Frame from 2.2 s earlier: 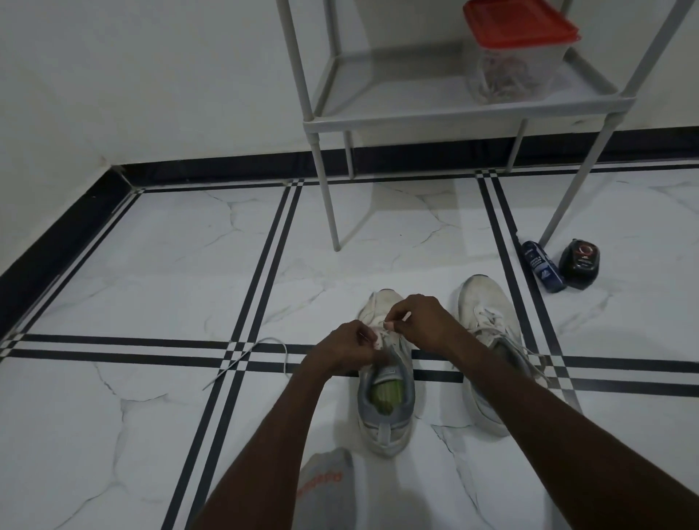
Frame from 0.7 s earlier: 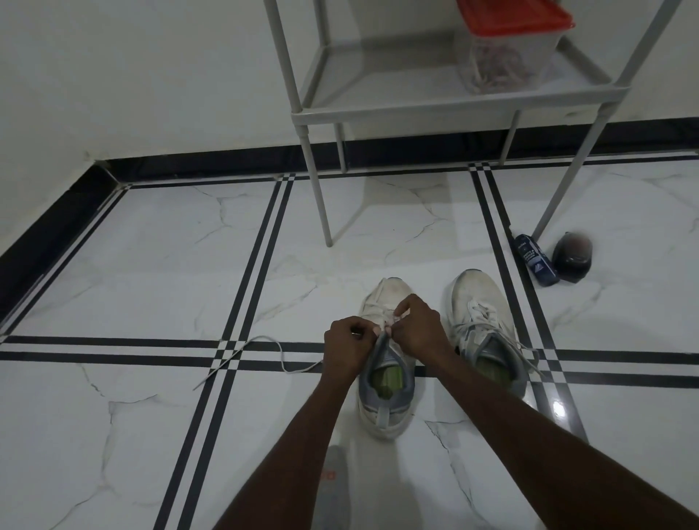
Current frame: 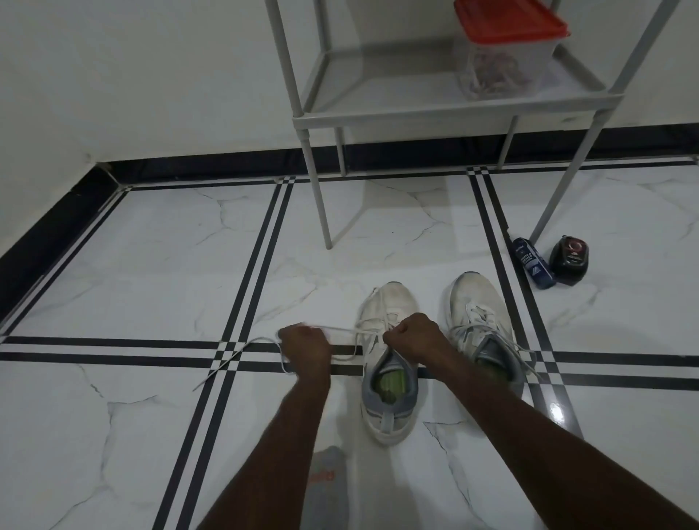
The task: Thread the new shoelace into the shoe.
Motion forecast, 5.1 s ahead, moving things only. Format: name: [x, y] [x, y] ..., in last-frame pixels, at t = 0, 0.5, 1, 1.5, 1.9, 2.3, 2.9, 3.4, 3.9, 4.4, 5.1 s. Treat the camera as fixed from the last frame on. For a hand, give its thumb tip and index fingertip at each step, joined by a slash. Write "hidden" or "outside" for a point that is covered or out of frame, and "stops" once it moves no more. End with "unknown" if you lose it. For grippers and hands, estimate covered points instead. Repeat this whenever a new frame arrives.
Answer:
white shoelace: [353, 331] [372, 337] [360, 331] [347, 339] [360, 335] [361, 338] [348, 320] [332, 325] [337, 324] [340, 323] [351, 320]
left hand: [315, 328]/[314, 330] [373, 336]/[371, 342] [359, 333]/[352, 327] [327, 330]/[321, 320] [342, 332]/[342, 337] [356, 344]/[349, 340] [350, 293]/[347, 326] [317, 273]/[315, 302] [333, 285]/[334, 314] [339, 292]/[338, 312] [353, 295]/[348, 281]
right hand: [388, 337]/[401, 343] [373, 342]/[392, 345] [378, 340]/[387, 343] [379, 344]/[388, 348] [383, 343]/[393, 351] [382, 342]/[397, 349] [356, 313]/[356, 308] [351, 288]/[351, 276] [343, 299]/[336, 294] [348, 300]/[340, 309] [360, 310]/[351, 319]

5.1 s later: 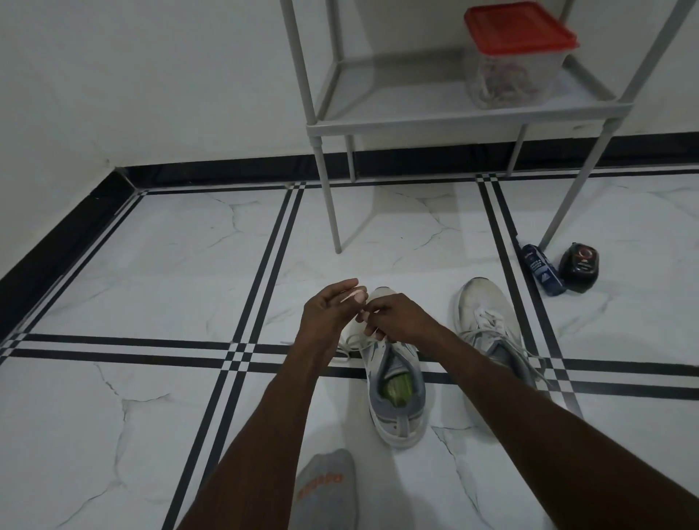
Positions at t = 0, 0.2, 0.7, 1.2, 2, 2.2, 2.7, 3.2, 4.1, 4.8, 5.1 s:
white shoelace: [360, 323] [361, 323] [370, 328] [391, 331] [390, 328] [390, 329] [414, 325] [409, 327] [402, 333] [393, 336] [393, 335]
left hand: [363, 298]/[358, 285] [362, 301]/[359, 290] [363, 313]/[365, 312] [390, 338]/[392, 338] [392, 336]/[389, 337] [390, 332]/[383, 332] [406, 343]/[400, 343] [403, 342]/[396, 341] [401, 342]/[391, 344] [374, 341]/[369, 347] [374, 341]/[369, 347]
right hand: [369, 313]/[361, 322] [367, 316]/[361, 324] [393, 361]/[398, 340] [419, 339]/[414, 348] [401, 335]/[401, 340] [405, 337]/[401, 345] [456, 300]/[450, 302] [430, 308]/[428, 314] [408, 338]/[405, 327] [407, 349]/[425, 356] [406, 342]/[404, 340]

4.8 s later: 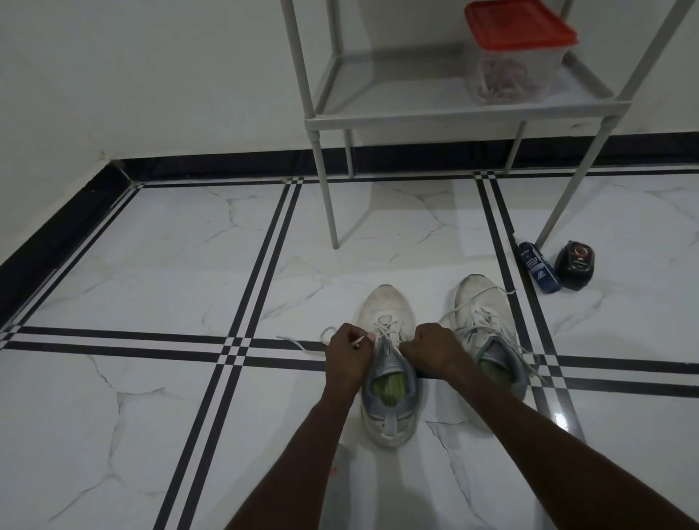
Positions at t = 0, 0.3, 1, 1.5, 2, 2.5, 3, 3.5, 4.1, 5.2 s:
white shoelace: [389, 331] [389, 330] [391, 328] [411, 287] [390, 279] [389, 304] [389, 301] [391, 312] [374, 321] [374, 322]
left hand: [370, 336]/[365, 342] [370, 336]/[365, 342] [363, 333]/[361, 336] [413, 291]/[410, 286] [369, 273]/[370, 280] [374, 286]/[374, 290] [377, 292]/[370, 286] [390, 305]/[386, 310] [389, 359]/[375, 347] [378, 337]/[380, 341]
right hand: [403, 344]/[420, 352] [402, 338]/[400, 336] [406, 341]/[416, 346] [413, 270]/[420, 276] [409, 278]/[418, 283] [410, 283]/[418, 289] [405, 285]/[414, 290] [399, 295]/[403, 298] [392, 318]/[393, 324] [383, 335]/[394, 332]

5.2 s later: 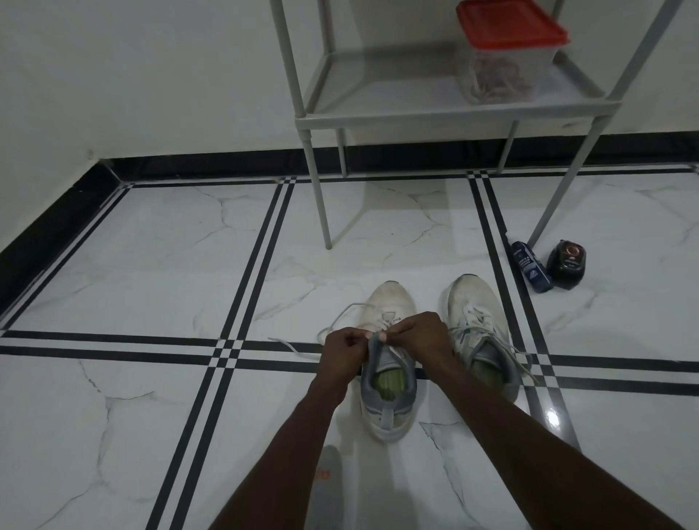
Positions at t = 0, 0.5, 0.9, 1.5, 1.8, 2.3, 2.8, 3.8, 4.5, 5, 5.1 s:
white shoelace: [367, 323] [365, 326] [352, 330] [358, 331] [370, 325] [357, 336] [345, 342] [358, 342] [355, 291] [354, 294] [349, 303]
left hand: [371, 338]/[373, 342] [356, 334]/[359, 340] [315, 346]/[312, 350] [312, 335]/[310, 339] [379, 337]/[373, 343] [348, 338]/[342, 335] [317, 343]/[309, 340] [351, 342]/[347, 350] [325, 296]/[321, 317] [332, 301]/[331, 323] [337, 301]/[336, 323]
right hand: [376, 337]/[387, 333] [376, 339]/[389, 347] [382, 345]/[390, 353] [389, 345]/[393, 351] [387, 343]/[390, 354] [385, 341]/[390, 350] [384, 342]/[388, 353] [379, 340]/[386, 354] [396, 287]/[384, 287] [382, 282]/[377, 263] [355, 298]/[347, 285]

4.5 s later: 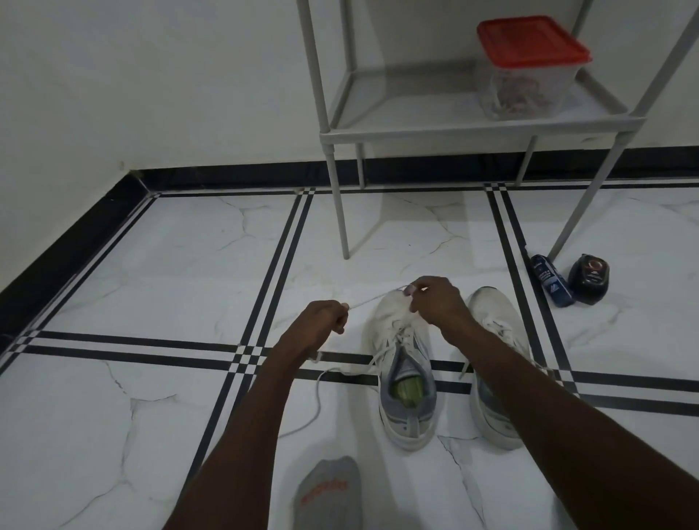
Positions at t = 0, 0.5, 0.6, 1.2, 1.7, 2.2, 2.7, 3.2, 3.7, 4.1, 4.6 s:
white shoelace: [375, 302] [373, 304] [368, 313] [363, 323] [366, 313] [389, 329] [399, 330] [401, 330] [402, 329] [405, 329] [419, 334]
left hand: [346, 305]/[341, 326] [352, 311]/[350, 333] [357, 310]/[355, 332] [361, 306]/[354, 324] [370, 307]/[362, 304] [384, 327]/[386, 333] [406, 345]/[403, 343] [405, 345]/[405, 344] [405, 344]/[407, 349] [407, 340]/[404, 341] [413, 348]/[408, 363]
right hand: [415, 298]/[403, 298] [401, 293]/[396, 274] [374, 308]/[366, 295] [375, 319]/[366, 331] [372, 328]/[366, 341] [402, 359]/[410, 349] [430, 352]/[429, 362] [425, 352]/[423, 356] [419, 350]/[417, 352] [422, 350]/[420, 351] [502, 300]/[492, 308]

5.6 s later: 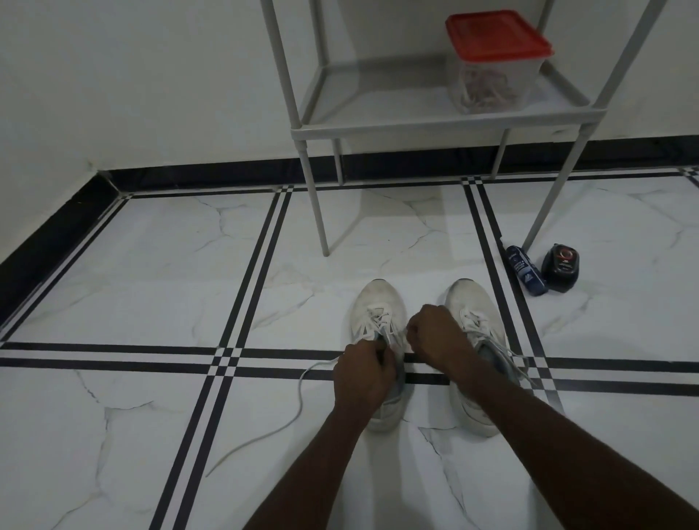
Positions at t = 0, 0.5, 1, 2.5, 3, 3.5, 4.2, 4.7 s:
white shoelace: [390, 328] [387, 327] [380, 327] [384, 308] [383, 316] [378, 318] [363, 319] [368, 332]
left hand: [387, 345]/[383, 361] [386, 345]/[382, 362] [375, 347]/[365, 329] [378, 299]/[376, 287] [363, 305]/[353, 286] [358, 300]/[361, 303] [362, 319]/[351, 316] [369, 344]/[365, 341]
right hand: [415, 329]/[417, 339] [406, 338]/[407, 351] [408, 344]/[409, 353] [403, 291]/[409, 298] [402, 301]/[409, 304] [394, 310]/[397, 313] [379, 309]/[385, 316] [378, 336]/[375, 336]

